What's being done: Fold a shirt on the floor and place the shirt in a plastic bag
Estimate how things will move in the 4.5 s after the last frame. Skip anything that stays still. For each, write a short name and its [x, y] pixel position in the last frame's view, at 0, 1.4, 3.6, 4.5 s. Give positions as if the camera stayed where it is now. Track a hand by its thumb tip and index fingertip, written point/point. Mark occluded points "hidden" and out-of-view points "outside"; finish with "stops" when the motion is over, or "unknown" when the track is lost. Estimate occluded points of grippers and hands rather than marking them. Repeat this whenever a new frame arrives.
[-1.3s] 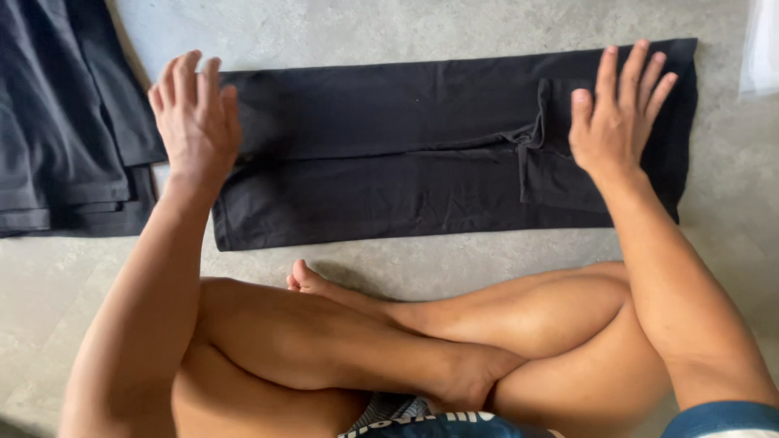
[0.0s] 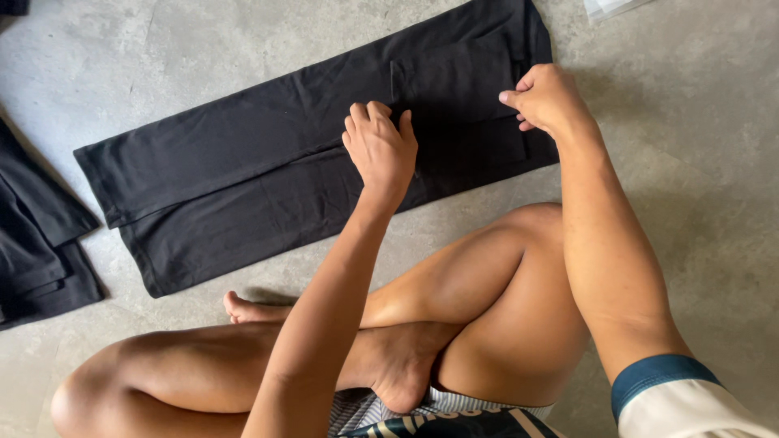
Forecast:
black T-shirt: [326, 148] [326, 153] [263, 46] [265, 72]
left hand: [406, 112]/[391, 119] [154, 181]/[107, 160] [292, 277]/[278, 240] [277, 258]/[277, 261]
right hand: [503, 96]/[514, 96] [426, 92]/[457, 47] outside [398, 254]/[382, 249]

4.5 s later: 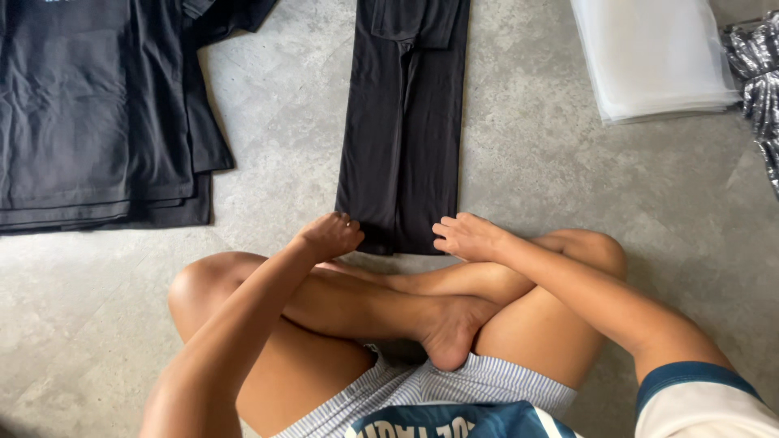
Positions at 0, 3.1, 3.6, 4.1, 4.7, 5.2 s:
black T-shirt: [404, 97] hidden hidden [409, 103] [405, 104] [408, 149]

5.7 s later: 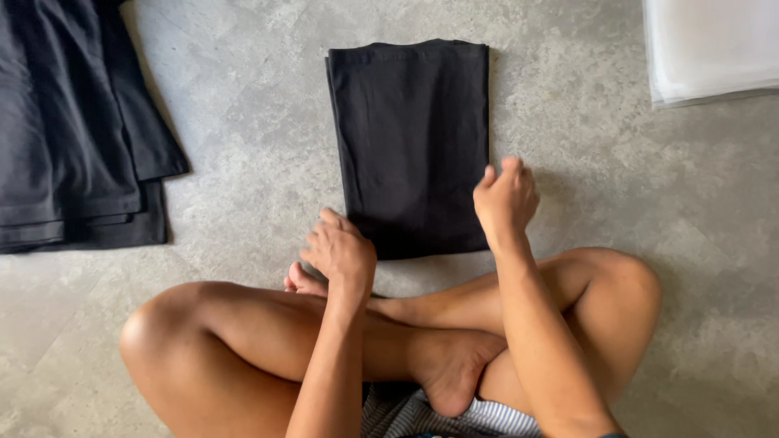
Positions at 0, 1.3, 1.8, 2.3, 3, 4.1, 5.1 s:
black T-shirt: [411, 148] [406, 150] [409, 155] [412, 151] [413, 154] outside [382, 70]
left hand: [354, 224]/[339, 223] [365, 200]/[336, 169] [424, 251]/[382, 186] [398, 249]/[336, 204] [340, 96]/[314, 98] [298, 21]/[330, 7] [330, 97]/[301, 63]
right hand: [489, 170]/[502, 167] [439, 174]/[454, 140] [418, 209]/[434, 166] [398, 218]/[403, 175] [479, 76]/[497, 64] unknown

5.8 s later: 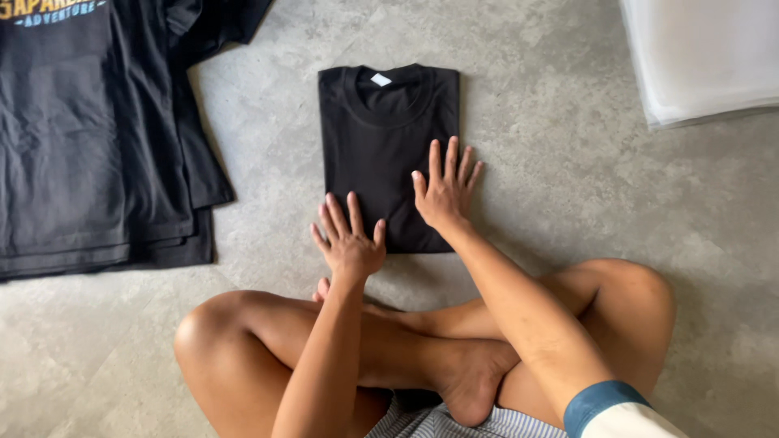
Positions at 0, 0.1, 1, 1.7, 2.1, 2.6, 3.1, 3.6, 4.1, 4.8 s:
black T-shirt: [389, 158] [386, 162] [384, 173] [345, 190] stops
clear plastic bag: hidden hidden [706, 88] [477, 74] [464, 109] [473, 90] [481, 71] [484, 61] [487, 72] [476, 67]
left hand: [383, 223]/[350, 197] [386, 234]/[349, 213] [409, 195]/[374, 153] [408, 159]/[400, 134] [442, 110]/[440, 83] unknown
right hand: [415, 173]/[434, 142] [413, 177]/[430, 144] [649, 111]/[647, 104] [427, 170]/[428, 151] [478, 126]/[488, 113] unknown

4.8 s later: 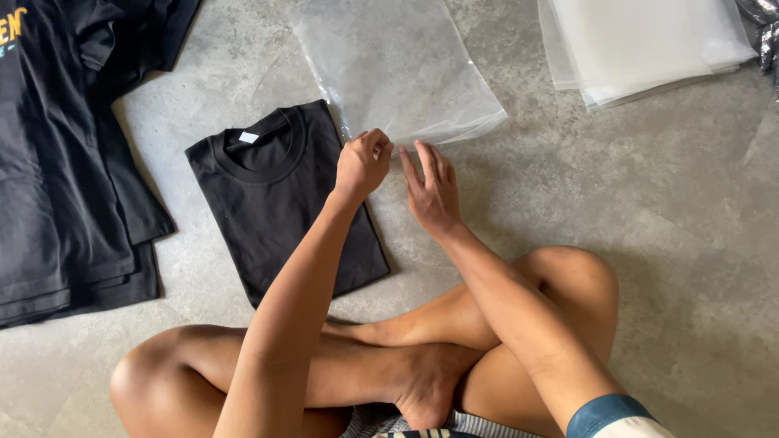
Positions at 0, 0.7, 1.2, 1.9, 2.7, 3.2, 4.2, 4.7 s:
black T-shirt: [286, 204] [286, 204] [286, 204] [286, 204] [290, 202] [295, 201] [410, 190] [406, 186]
clear plastic bag: [396, 67] [396, 73] [411, 77] [419, 95] [332, 63] [336, 63] [336, 63] [355, 60]
left hand: [390, 148]/[387, 149] [348, 124]/[350, 123] [388, 122]/[383, 113] [380, 165]/[360, 120] [307, 82]/[287, 57] [257, 223]/[231, 231] [366, 138]/[379, 131] [340, 91]/[349, 85]
right hand: [410, 174]/[401, 150] [404, 178]/[406, 165] [428, 146]/[430, 133] [414, 144]/[427, 107] [333, 184]/[344, 171] [335, 174]/[345, 154] [424, 163]/[426, 158] [423, 163]/[431, 147]

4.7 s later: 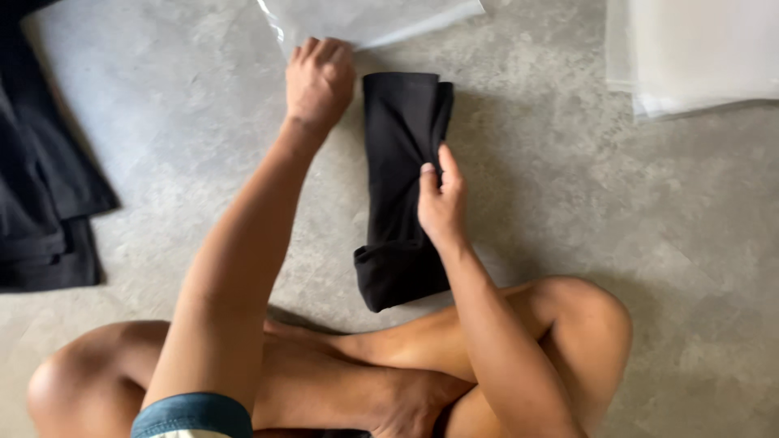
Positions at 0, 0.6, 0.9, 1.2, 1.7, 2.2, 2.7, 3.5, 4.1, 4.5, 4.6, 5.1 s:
black T-shirt: [404, 189] [408, 216] [371, 247] [385, 208] [397, 228] [419, 216] [419, 201] [398, 194] [403, 130] [403, 117] stops
clear plastic bag: [359, 17] [285, 74] [254, 72] [366, 101] [455, 84] [452, 162] [412, 166] [403, 163] [406, 128] [405, 122] [401, 120] [410, 117]
left hand: [336, 58]/[348, 51] [362, 134]/[352, 136] [341, 128]/[334, 123] [413, 217]/[423, 223] [410, 150]/[363, 91] [391, 241]/[380, 188] [366, 294]/[347, 272] [387, 232]/[374, 194] [423, 108]/[378, 69] [411, 61]/[394, 27] [420, 59]/[390, 8] [460, 133]/[474, 75]
right hand: [430, 166]/[441, 145] [437, 187]/[447, 159] [380, 212]/[375, 183] [401, 190]/[396, 179] [407, 194]/[398, 190] [438, 150]/[450, 137] [443, 154]/[425, 137] [442, 201]/[457, 155] [398, 208]/[422, 172] [391, 207]/[416, 170] [384, 223]/[409, 172] [407, 226]/[365, 188]

